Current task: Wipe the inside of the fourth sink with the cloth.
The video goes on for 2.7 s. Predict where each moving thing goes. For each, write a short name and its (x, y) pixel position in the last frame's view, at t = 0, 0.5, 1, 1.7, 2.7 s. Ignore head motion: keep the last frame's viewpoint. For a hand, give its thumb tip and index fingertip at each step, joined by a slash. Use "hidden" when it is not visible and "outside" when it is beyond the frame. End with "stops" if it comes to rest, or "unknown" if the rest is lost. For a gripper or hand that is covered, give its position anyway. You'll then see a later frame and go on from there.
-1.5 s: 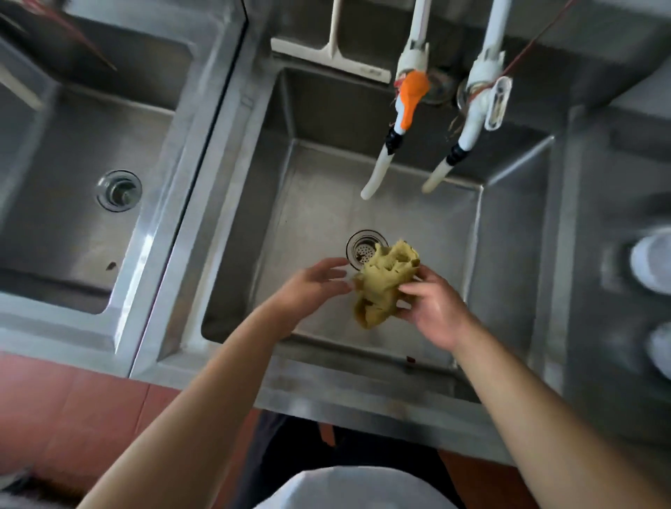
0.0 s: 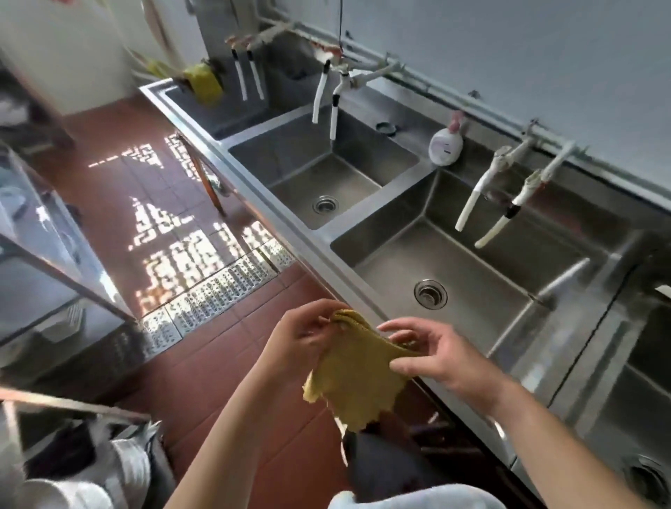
olive-yellow cleaning cloth: (356, 369) (224, 190) (138, 117) (117, 62) (174, 55)
left hand: (338, 331)/(357, 317) (209, 178)/(215, 157) (125, 115)/(123, 101) (103, 60)/(102, 45) (162, 58)/(167, 60)
right hand: (395, 370)/(384, 334) (254, 188)/(253, 180) (168, 114)/(161, 108) (131, 60)/(133, 58) (178, 44)/(184, 45)

